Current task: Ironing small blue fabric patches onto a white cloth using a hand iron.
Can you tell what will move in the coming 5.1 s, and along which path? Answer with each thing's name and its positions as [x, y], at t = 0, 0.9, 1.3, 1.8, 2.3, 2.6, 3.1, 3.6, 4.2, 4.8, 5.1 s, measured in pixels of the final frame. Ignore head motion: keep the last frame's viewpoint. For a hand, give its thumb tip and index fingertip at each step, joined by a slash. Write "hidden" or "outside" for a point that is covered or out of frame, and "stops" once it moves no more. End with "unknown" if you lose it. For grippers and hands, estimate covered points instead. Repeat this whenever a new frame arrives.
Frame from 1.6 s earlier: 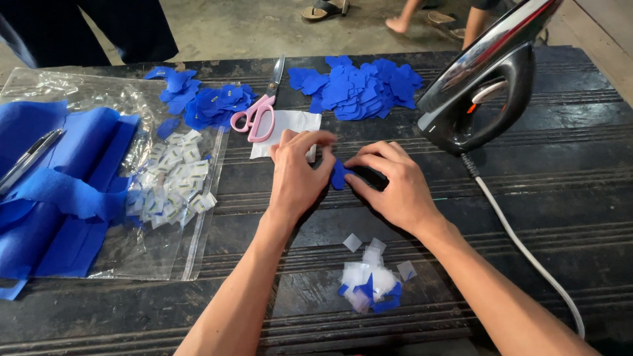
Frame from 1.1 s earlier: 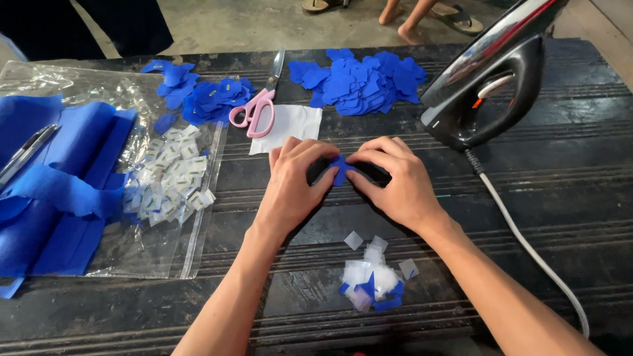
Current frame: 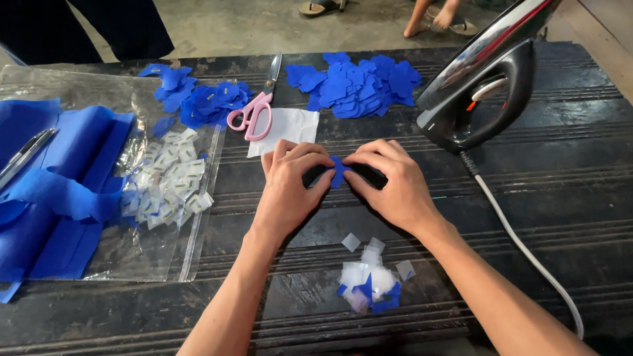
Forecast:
left hand: [334, 174]/[333, 169] [229, 163]/[230, 154] [202, 170]/[198, 169] [193, 165]/[195, 162] [204, 159]/[207, 156] [296, 157]/[300, 145] [340, 175]/[343, 164] [340, 176]/[343, 168] [328, 175]/[331, 158] [327, 182]/[327, 166] [328, 183]/[326, 167]

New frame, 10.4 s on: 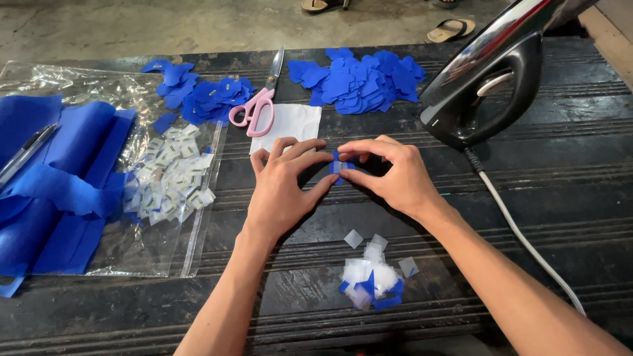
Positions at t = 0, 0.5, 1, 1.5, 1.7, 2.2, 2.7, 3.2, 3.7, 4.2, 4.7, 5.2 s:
white square cloth: [286, 130] [286, 130] [286, 130] [286, 130] [286, 130] [286, 130] [289, 135] [290, 141] [307, 142] [334, 155] [340, 165] [340, 170]
left hand: [331, 178]/[332, 161] [332, 178]/[333, 161] [332, 178]/[333, 161] [332, 178]/[333, 161] [333, 178]/[334, 161] [330, 177]/[331, 160] [300, 167]/[303, 139] [308, 168]/[302, 153] [315, 162]/[318, 155] [301, 153]/[301, 140] [310, 164]/[307, 157] [313, 164]/[308, 158]
right hand: [342, 174]/[339, 150] [341, 173]/[339, 150] [341, 174]/[340, 149] [341, 174]/[340, 150] [342, 174]/[341, 150] [345, 174]/[345, 151] [352, 161]/[354, 141] [360, 152]/[360, 140] [362, 145]/[345, 126] [375, 137]/[358, 138] [379, 143]/[365, 149] [377, 152]/[373, 162]

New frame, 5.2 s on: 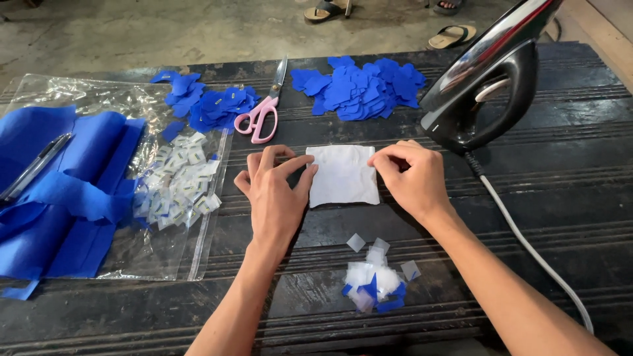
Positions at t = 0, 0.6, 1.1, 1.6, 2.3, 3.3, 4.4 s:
black and chrome hand iron: [488, 81] [488, 81] [488, 81] [490, 79] [405, 105] [422, 174] [424, 173]
left hand: [315, 170]/[311, 164] [346, 196]/[321, 166] [349, 195]/[322, 166] [355, 193]/[324, 165] [348, 197]/[322, 166] [354, 193]/[324, 165] [353, 193]/[324, 163]
right hand: [378, 158]/[374, 167] [376, 161]/[374, 169] [437, 122]/[440, 119] [504, 102]/[516, 100] [420, 87]/[431, 78] [400, 158]/[425, 135] [404, 161]/[424, 138]

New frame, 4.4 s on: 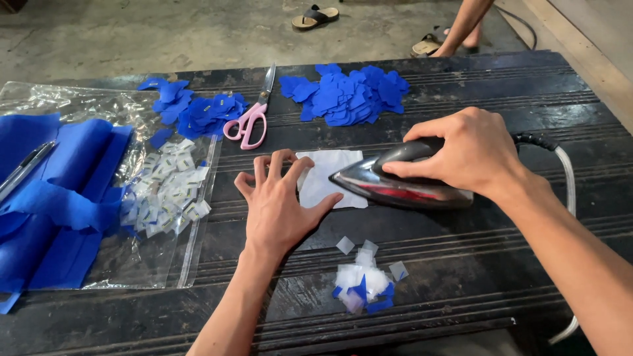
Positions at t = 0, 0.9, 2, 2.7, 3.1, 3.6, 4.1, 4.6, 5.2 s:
white square cloth: [331, 179] [331, 179] [331, 179] [331, 179] [335, 180] [333, 176] [333, 174] [334, 171] [329, 164]
black and chrome hand iron: [409, 177] [407, 172] [432, 80] [452, 94] [457, 89] stops
left hand: [342, 197]/[313, 168] [343, 197]/[313, 168] [343, 197]/[312, 169] [337, 198]/[311, 169] [350, 217]/[327, 171] [344, 213]/[332, 180] [344, 211]/[331, 178] [341, 206]/[331, 178] [331, 185]/[326, 183]
right hand: [390, 165]/[409, 143] [387, 159]/[409, 140] [457, 62]/[475, 77] [491, 83]/[479, 103] [447, 133]/[466, 142] [404, 150]/[396, 148] [412, 143]/[407, 131] [388, 153]/[381, 152] [382, 156]/[368, 153]

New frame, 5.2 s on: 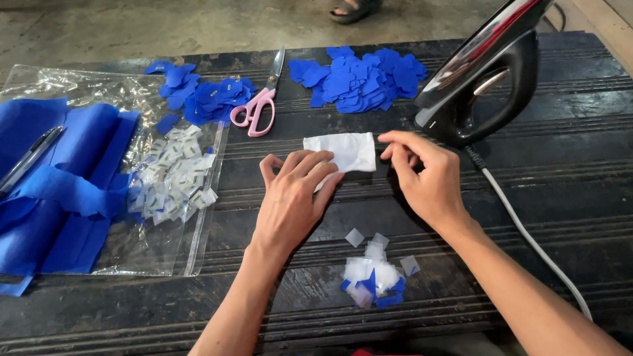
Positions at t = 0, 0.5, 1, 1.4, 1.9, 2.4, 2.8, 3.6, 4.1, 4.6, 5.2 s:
white square cloth: [339, 154] [337, 150] [333, 147] [306, 149] [292, 132] stops
left hand: [341, 177]/[335, 175] [325, 164]/[328, 172] [320, 159]/[323, 165] [328, 158]/[306, 148] [321, 155]/[294, 137] [341, 181]/[337, 160] stops
right hand: [396, 147]/[380, 143] [368, 166]/[354, 160] [362, 170]/[351, 166] [358, 172]/[356, 168] [359, 171]/[355, 170] [351, 172]/[351, 162] [351, 175]/[350, 165] [352, 173]/[352, 169] [352, 172]/[351, 169] [353, 168]/[350, 165] [352, 168]/[345, 157]

